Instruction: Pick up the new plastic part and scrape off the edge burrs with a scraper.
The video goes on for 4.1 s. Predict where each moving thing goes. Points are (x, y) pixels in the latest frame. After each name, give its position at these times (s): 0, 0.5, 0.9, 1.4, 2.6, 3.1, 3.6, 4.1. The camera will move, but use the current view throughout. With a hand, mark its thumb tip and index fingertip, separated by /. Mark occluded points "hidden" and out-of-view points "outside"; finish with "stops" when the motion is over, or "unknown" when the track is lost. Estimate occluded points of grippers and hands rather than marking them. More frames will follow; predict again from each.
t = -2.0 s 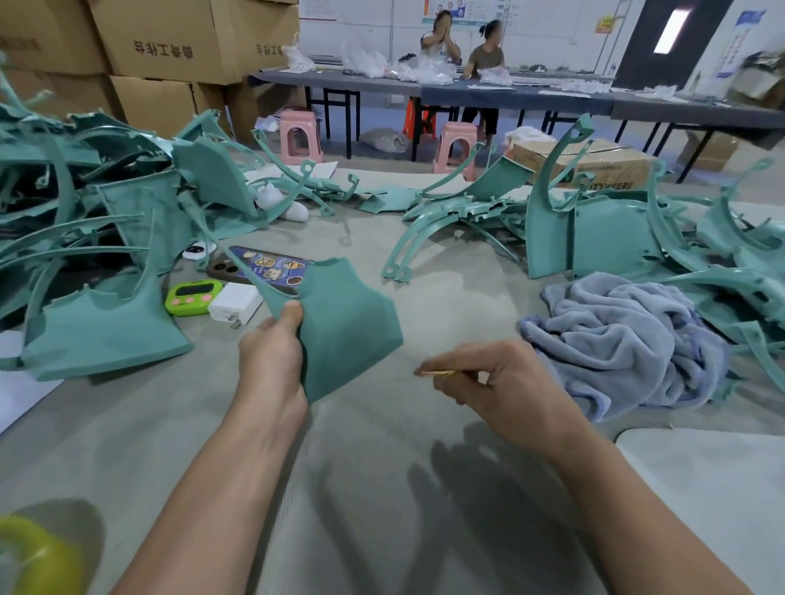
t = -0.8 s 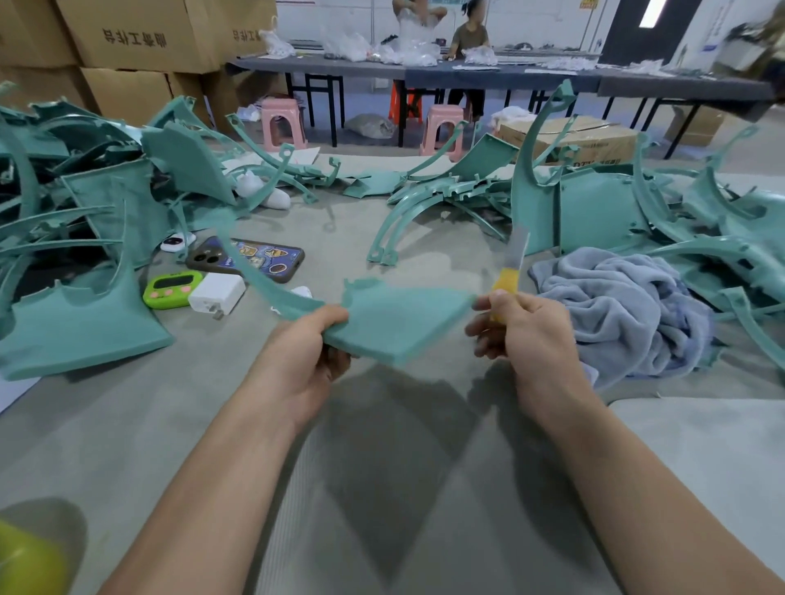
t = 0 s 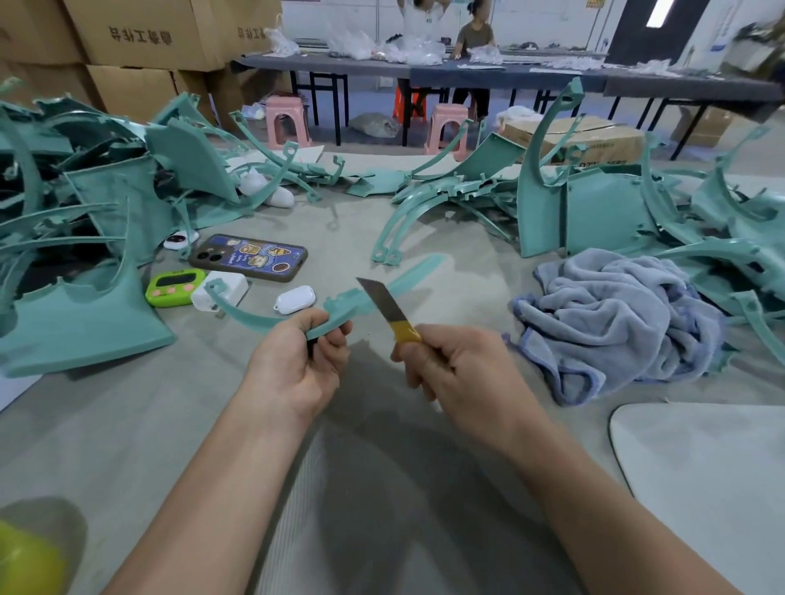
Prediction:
teal plastic part with curved arm: (358, 301) (360, 295) (362, 302) (362, 302) (369, 301) (375, 297) (391, 294) (403, 299)
yellow-handled scraper blade: (396, 319) (435, 293) (432, 291) (480, 290) (445, 278) (404, 304) (449, 281) (507, 268)
left hand: (332, 317)/(344, 306) (332, 315)/(346, 308) (332, 318)/(340, 310) (325, 317)/(324, 308) (381, 306)/(379, 294) (379, 302)/(379, 288) (376, 299)/(376, 282) (378, 304)/(378, 290)
right hand: (404, 342)/(406, 366) (435, 321)/(429, 348) (431, 317)/(428, 345) (476, 318)/(466, 346) (445, 308)/(452, 347) (415, 323)/(443, 357) (456, 298)/(470, 340) (507, 295)/(503, 334)

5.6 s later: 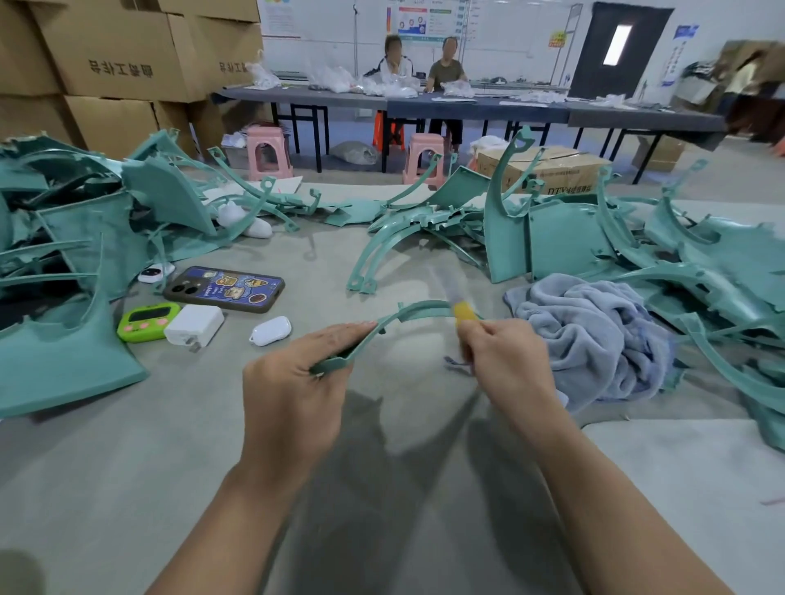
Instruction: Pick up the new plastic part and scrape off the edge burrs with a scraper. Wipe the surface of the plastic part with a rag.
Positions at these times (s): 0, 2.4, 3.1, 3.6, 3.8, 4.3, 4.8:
teal plastic part with curved arm: (365, 341) (358, 408) (369, 344) (339, 341) (387, 362) (361, 364) (327, 354)
yellow-handled scraper blade: (460, 303) hidden (418, 401) stops
gray-blue rag: (591, 339) (498, 351) (562, 338) (550, 332) (544, 336) (512, 355) (486, 380)
left hand: (349, 348)/(369, 314) (354, 334)/(374, 354) (337, 323)/(356, 339) (300, 333)/(313, 331) (343, 346)/(361, 354) (375, 318)/(393, 305) (252, 308)/(304, 313)
right hand: (466, 320)/(469, 360) (360, 350)/(347, 296) (488, 267)/(495, 308) (530, 258)/(512, 283) (447, 278)/(440, 291) (390, 308)/(404, 309) (349, 403)/(316, 408)

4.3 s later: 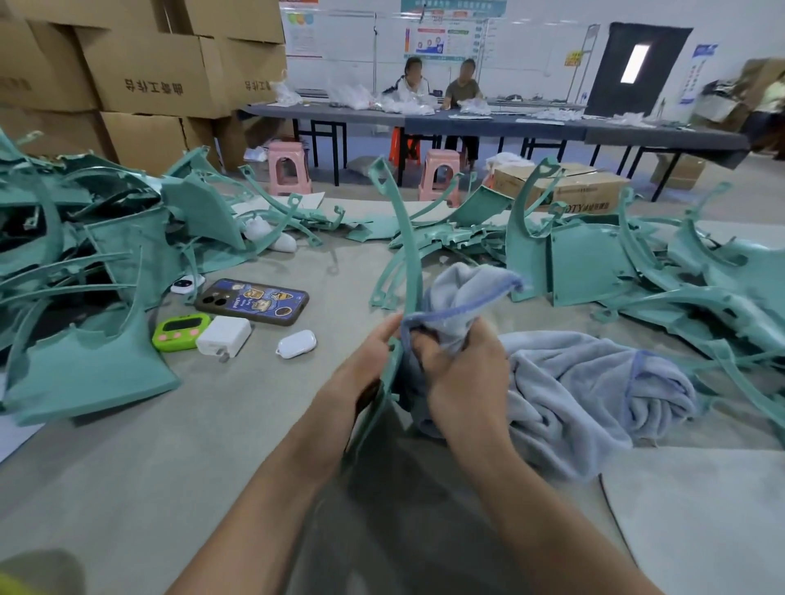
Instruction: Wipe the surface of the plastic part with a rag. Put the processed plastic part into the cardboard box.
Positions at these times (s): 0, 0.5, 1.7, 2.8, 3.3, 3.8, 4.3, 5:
teal plastic part with curved arm: (386, 380) (351, 369) (394, 435) (371, 388) (393, 346) (385, 353) (404, 382) outside
gray-blue rag: (546, 380) (527, 401) (554, 384) (573, 387) stops
left hand: (402, 336)/(417, 323) (281, 322)/(330, 328) (369, 434)/(425, 366) (347, 394)/(381, 353) (359, 347)/(364, 309) (343, 339)/(351, 334) (360, 357)/(374, 367) unknown
right hand: (416, 326)/(429, 327) (374, 418)/(344, 423) (462, 309)/(474, 340) (514, 314)/(540, 256) (420, 363)/(396, 322) (427, 333)/(447, 364) (445, 390)/(423, 378) outside

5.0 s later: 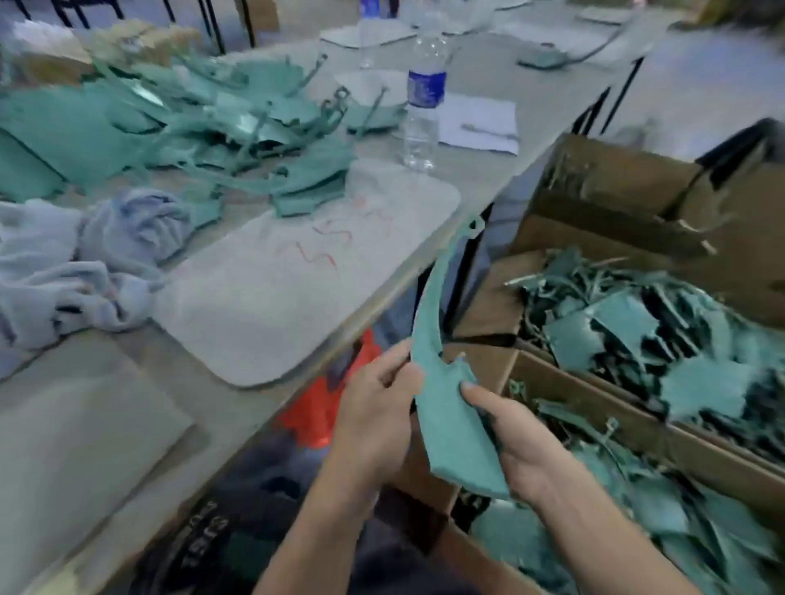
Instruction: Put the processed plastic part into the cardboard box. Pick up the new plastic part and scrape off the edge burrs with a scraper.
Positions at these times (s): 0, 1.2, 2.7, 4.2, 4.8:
yellow-handled scraper blade: (5, 371) (5, 371) (5, 371) (2, 387) outside
teal plastic part with curved arm: (22, 169) (22, 169) outside outside outside
left hand: (420, 372)/(448, 345) (386, 306)/(385, 295) outside outside outside
right hand: (452, 393)/(431, 400) (376, 321)/(356, 324) outside outside outside

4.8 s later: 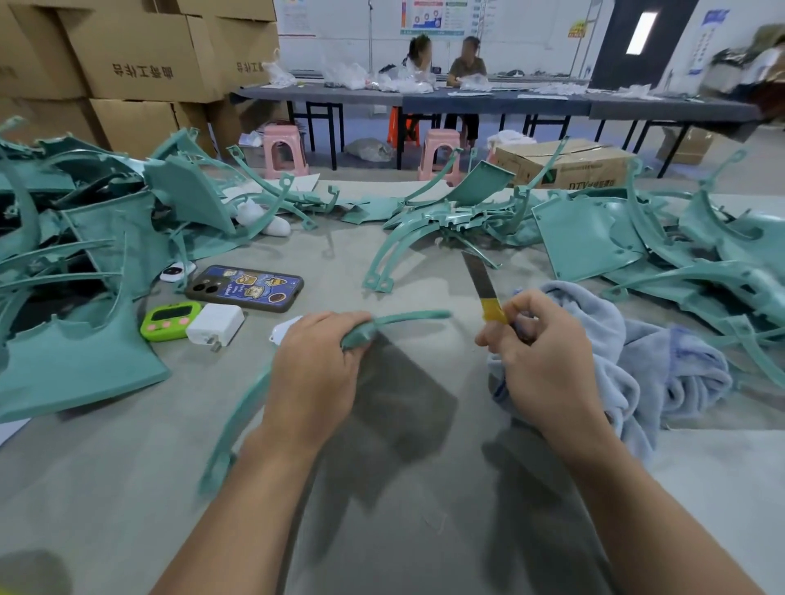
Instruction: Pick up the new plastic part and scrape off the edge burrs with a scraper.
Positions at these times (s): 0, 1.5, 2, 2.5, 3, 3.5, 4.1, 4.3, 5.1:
yellow-handled scraper blade: (488, 298) (487, 287) (456, 315) (467, 310) (468, 312) (458, 342) (476, 307) (471, 306) (469, 309)
teal plastic part with curved arm: (374, 326) (389, 335) (401, 371) (395, 384) (392, 373) (391, 371) (396, 369) (374, 343) (385, 357)
left hand: (362, 333)/(367, 319) (355, 326)/(360, 333) (374, 316)/(382, 350) (380, 325)/(390, 349) (371, 316)/(382, 334) (376, 320)/(385, 356) (369, 322)/(383, 348) (347, 314)/(345, 347) (364, 319)/(375, 345)
right hand: (491, 321)/(500, 330) (493, 312)/(483, 324) (471, 326)/(463, 339) (471, 332)/(459, 331) (470, 343)/(456, 345) (459, 364)/(452, 369) (485, 332)/(478, 341) (476, 335)/(465, 343) (466, 342)/(458, 353)

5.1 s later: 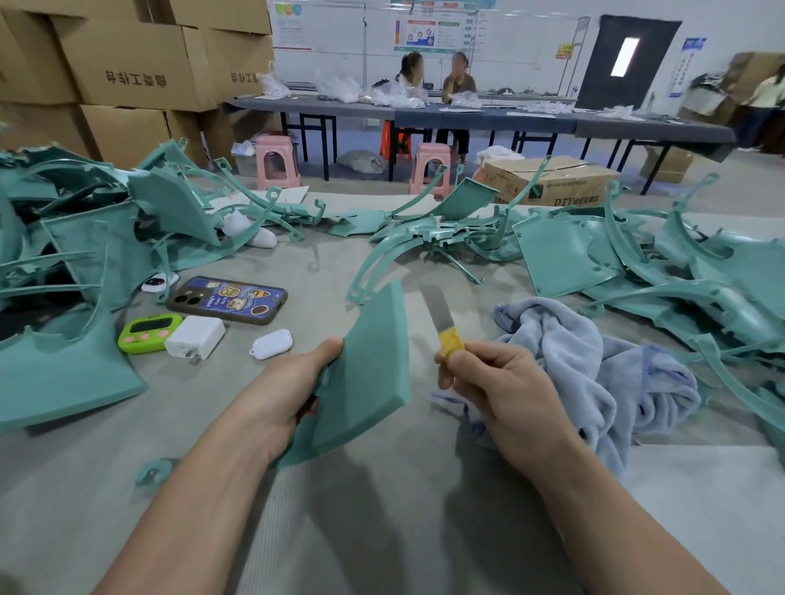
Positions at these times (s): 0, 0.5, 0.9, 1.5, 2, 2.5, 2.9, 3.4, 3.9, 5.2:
yellow-handled scraper blade: (445, 328) (424, 347) (496, 304) (454, 321) (390, 403) (396, 365) (409, 409) (407, 363) (452, 337) (529, 316)
teal plastic part with curved arm: (362, 374) (359, 349) (429, 328) (355, 382) (317, 356) (334, 371) (291, 342) (292, 330) (345, 338) (350, 280)
left hand: (343, 335)/(353, 361) (329, 346)/(326, 356) (382, 350)/(345, 314) (330, 322)/(340, 347) (282, 300)/(300, 311) (297, 305)/(302, 309) (241, 297)/(248, 305) (216, 287)/(227, 299) (323, 351)/(290, 290) (311, 325)/(317, 302)
right hand: (443, 359)/(435, 371) (410, 387)/(404, 380) (488, 331)/(476, 330) (455, 344)/(445, 338) (394, 410)/(381, 399) (401, 387)/(388, 380) (418, 414)/(400, 405) (414, 400)/(403, 401) (457, 358)/(446, 354) (521, 344)/(510, 354)

